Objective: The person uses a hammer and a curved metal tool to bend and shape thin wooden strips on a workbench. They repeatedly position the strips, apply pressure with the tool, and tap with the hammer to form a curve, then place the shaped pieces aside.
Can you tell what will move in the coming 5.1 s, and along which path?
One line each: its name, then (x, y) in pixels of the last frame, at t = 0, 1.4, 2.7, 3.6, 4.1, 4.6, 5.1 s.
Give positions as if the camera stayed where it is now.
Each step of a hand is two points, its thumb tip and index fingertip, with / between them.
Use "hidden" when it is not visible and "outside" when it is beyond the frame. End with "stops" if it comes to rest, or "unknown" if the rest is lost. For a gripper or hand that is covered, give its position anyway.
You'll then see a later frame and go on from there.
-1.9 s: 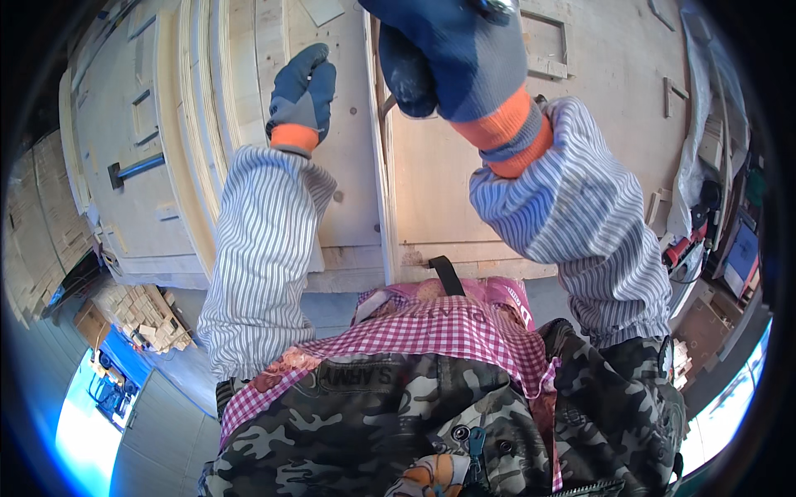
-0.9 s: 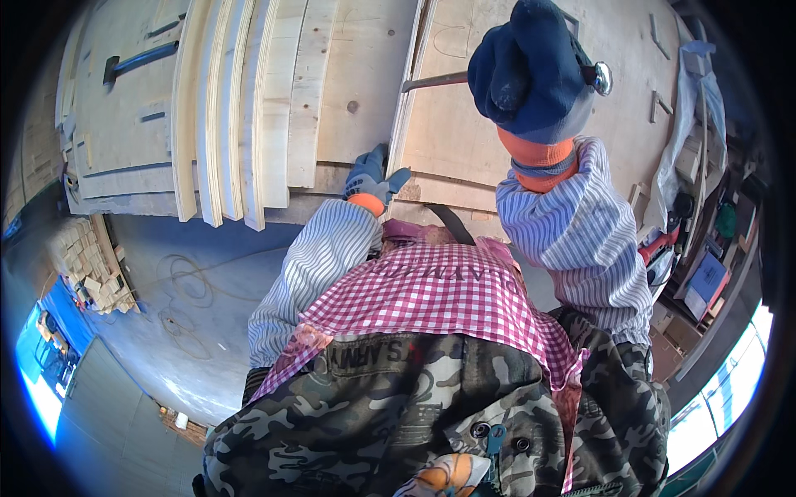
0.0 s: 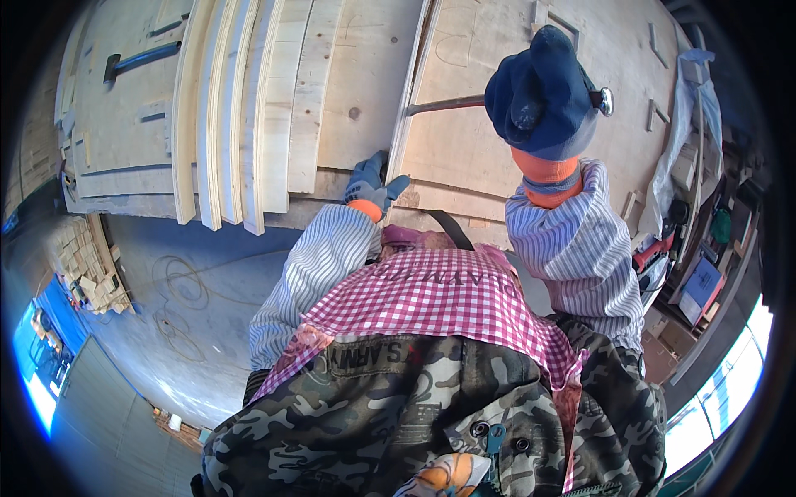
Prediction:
red metal pry bar: (468, 102) (477, 42) (434, 56) (444, 33) (451, 32) (457, 31) (461, 36)
steel claw hammer: (579, 88) (579, 88) (566, 107) (694, 87) (646, 57) hidden (721, 102)
joined pair of wooden strips: (417, 68) (440, 19) stops
left hand: (406, 180)/(383, 152) (443, 106)/(433, 82) (471, 44)/(466, 69) (487, 22)/(475, 36) (493, 21)/(481, 35) (488, 34)/(476, 49) (484, 45)/(478, 56)
right hand: (533, 55)/(508, 19) (416, 33)/(421, 70) (563, 118)/(551, 129) (675, 167)/(632, 168) (654, 122)/(623, 132) (688, 128)/(650, 126) (698, 145)/(660, 131)

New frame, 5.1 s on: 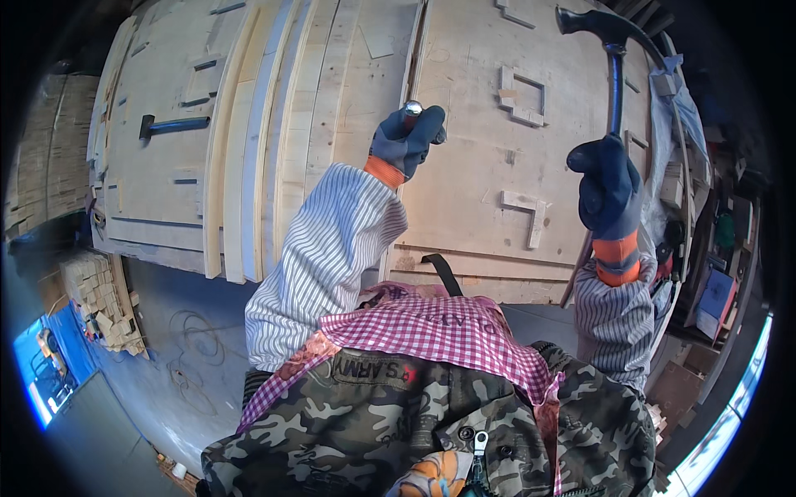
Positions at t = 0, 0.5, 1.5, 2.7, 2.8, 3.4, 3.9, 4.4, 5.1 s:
red metal pry bar: (410, 117) (412, 111) (397, 151) (441, 250) (434, 255) (433, 250) (385, 224) (386, 222) (380, 225)
steel claw hammer: (616, 93) (683, 97) (514, 210) stops
joined pair of wooden strips: (407, 102) (407, 102) (401, 144) (417, 146) (412, 148) (404, 159) (346, 124) (356, 116) (357, 119)
left hand: (437, 116)/(436, 125) (437, 110)/(435, 120) (393, 117)/(377, 116) (432, 100)/(417, 78) (430, 103)/(416, 78) (419, 113)/(401, 80) (341, 230)/(312, 205) (359, 220)/(335, 196) (358, 218)/(336, 194)
right hand: (610, 142)/(578, 145) (633, 166)/(594, 176) (395, 120)/(391, 89) (473, 286)/(466, 280) (463, 295)/(457, 282) (470, 278)/(458, 273) (415, 253)/(409, 259) (409, 258)/(399, 269) (391, 256)/(381, 260)

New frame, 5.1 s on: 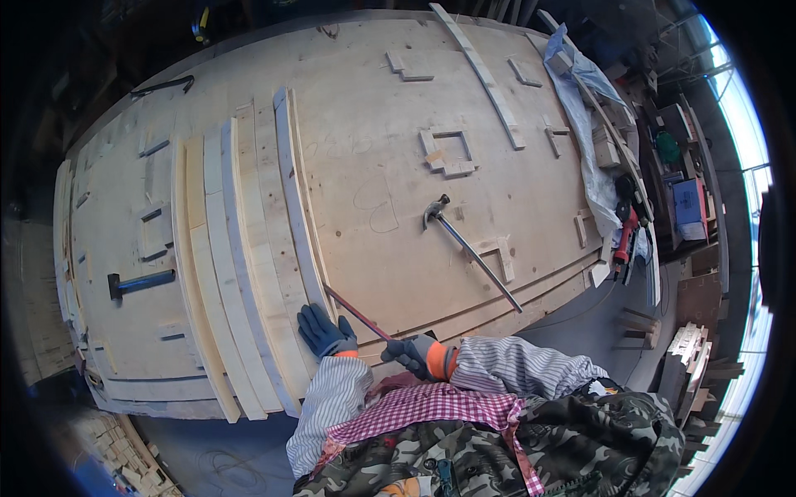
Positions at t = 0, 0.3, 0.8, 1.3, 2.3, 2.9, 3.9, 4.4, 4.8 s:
red metal pry bar: (363, 318) (372, 322) (369, 324) (358, 327) (328, 353) (364, 342) (403, 289) (382, 306) (358, 312)
steel claw hammer: (473, 253) (473, 253) (473, 253) (459, 245) (380, 251) (412, 251) (415, 266) (422, 223) (415, 214)
joined pair of wooden strips: (305, 230) (322, 243) (345, 256) (339, 256) (320, 246) (348, 245) (361, 234) stops
left hand: (341, 318)/(313, 305) (355, 340)/(326, 322) (398, 365)/(381, 349) (381, 372)/(369, 356) (331, 403)/(318, 397) (376, 390)/(387, 387) (439, 310)/(450, 313) (397, 339)/(409, 343) (355, 351)/(366, 358)
right hand: (385, 342)/(378, 348) (395, 359)/(382, 362) (451, 299)/(452, 276) (467, 285)/(466, 289) (427, 250)/(426, 246) (467, 254)/(475, 266) (456, 306)/(459, 320) (474, 222)/(484, 229) (469, 192)/(476, 185)

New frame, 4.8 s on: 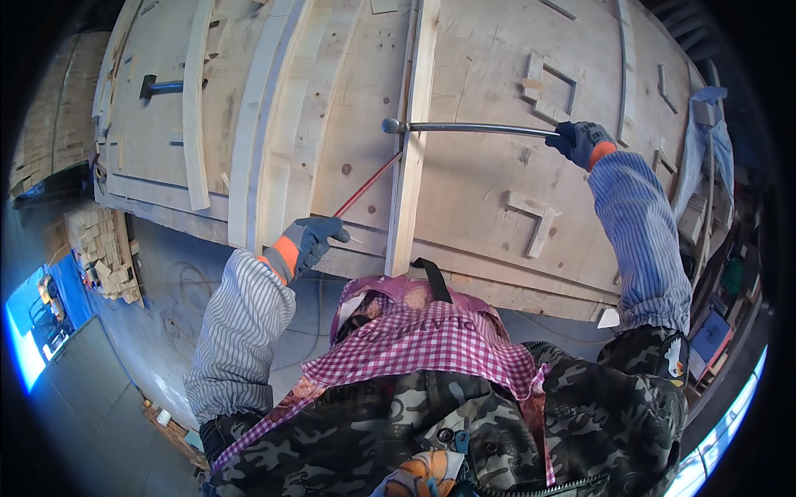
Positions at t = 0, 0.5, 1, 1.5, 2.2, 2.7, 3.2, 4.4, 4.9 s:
red metal pry bar: (364, 189) (409, 202) (465, 208) (448, 200) (376, 213) (381, 223) (394, 222) (463, 221) (426, 221)
steel claw hammer: (480, 128) (485, 173) (487, 185) (497, 174) (497, 173) (501, 181) (498, 215) (508, 196) (510, 175)
joined pair of wooden strips: (415, 112) (430, 120) (450, 128) (450, 124) (444, 146) (455, 155) (473, 148) (495, 138) (475, 139)
left hand: (336, 225)/(344, 239) (397, 244)/(406, 254) (495, 237)/(496, 249) (465, 237)/(469, 240) (335, 249)/(347, 246) (333, 266)/(354, 256) (353, 251)/(368, 258) (459, 259)/(463, 260) (398, 260)/(406, 261)
right hand: (548, 143)/(559, 142) (527, 233)/(531, 245) (497, 261)/(498, 265) (523, 233)/(518, 250) (553, 213)/(557, 217) (555, 212)/(565, 211) (525, 286)/(528, 299) (499, 258)/(501, 259) (550, 227)/(550, 225)

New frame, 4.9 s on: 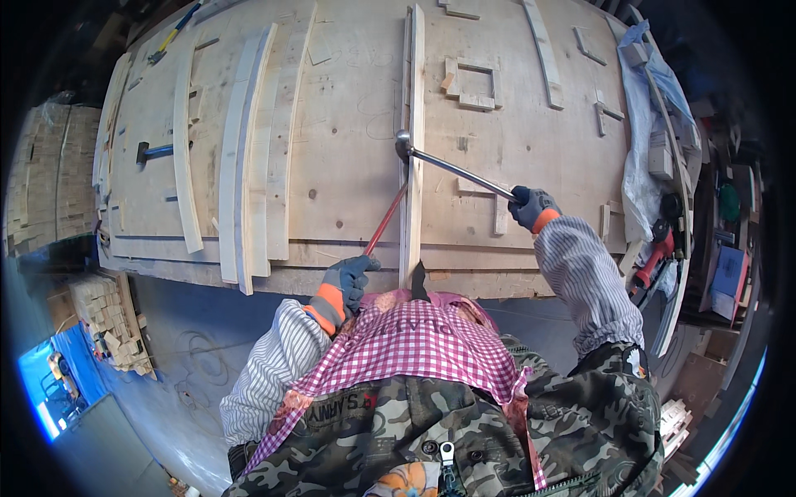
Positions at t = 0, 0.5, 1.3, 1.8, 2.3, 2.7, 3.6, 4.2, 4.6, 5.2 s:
red metal pry bar: (386, 221) (322, 209) (331, 210) (381, 215) (408, 211) (384, 211) (395, 236) (408, 182) (419, 169) (407, 221)
steel claw hammer: (461, 171) (442, 149) (457, 176) (458, 186) stops
joined pair of wooden strips: (413, 143) (341, 138) (333, 155) (361, 135) (380, 132) (348, 138) (347, 123) (348, 122) stops
left hand: (367, 260)/(377, 263) (323, 248)/(324, 251) (340, 250)/(345, 244) (351, 254)/(323, 232) (382, 230)/(351, 205) (380, 230)/(344, 209) (362, 142)/(338, 135) (361, 152)/(342, 143) (371, 153)/(350, 141) (370, 156)/(348, 138)
right hand: (513, 206)/(513, 205) (462, 226)/(459, 227) (473, 211)/(481, 194) (383, 257)/(380, 269) (422, 242)/(419, 268) (397, 244)/(396, 271) (410, 298)/(396, 288) (450, 202)/(455, 201) (456, 164)/(468, 163) (435, 259)/(432, 261)

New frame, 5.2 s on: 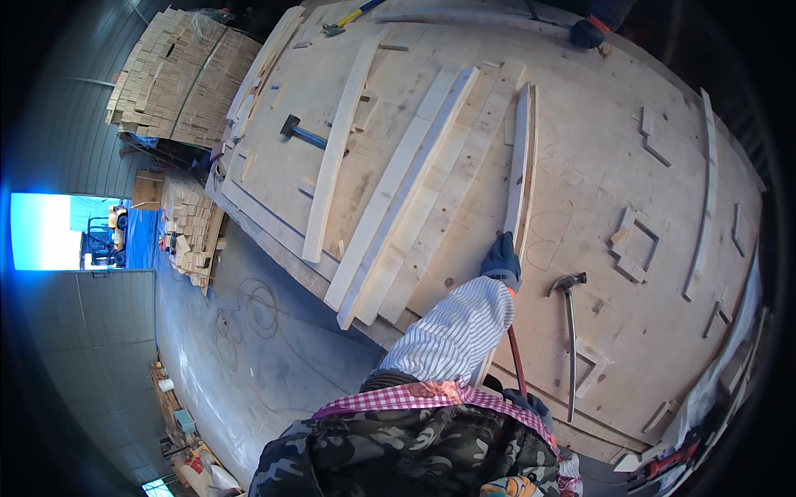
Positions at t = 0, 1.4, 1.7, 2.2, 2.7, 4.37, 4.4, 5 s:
red metal pry bar: (515, 350) (527, 348) (522, 339) (527, 335) (527, 359) (514, 368) (516, 368) (544, 386)
joined pair of wooden strips: (517, 217) (518, 220) (518, 223) (522, 227) (519, 244) (521, 279) (519, 279) (546, 327)
left hand: (515, 260)/(504, 232) (514, 266)/(509, 232) (511, 263)/(508, 233) (515, 268)/(512, 229) (512, 280)/(508, 231) (501, 362)/(474, 312) (496, 362)/(470, 312) (465, 378)/(463, 345)
right hand: (516, 398)/(513, 394) (532, 383)/(531, 386) (527, 366)/(521, 376) (539, 369)/(531, 377) (542, 399)/(540, 400) (502, 417)/(498, 406) (506, 416)/(503, 407) (599, 406)/(605, 407)

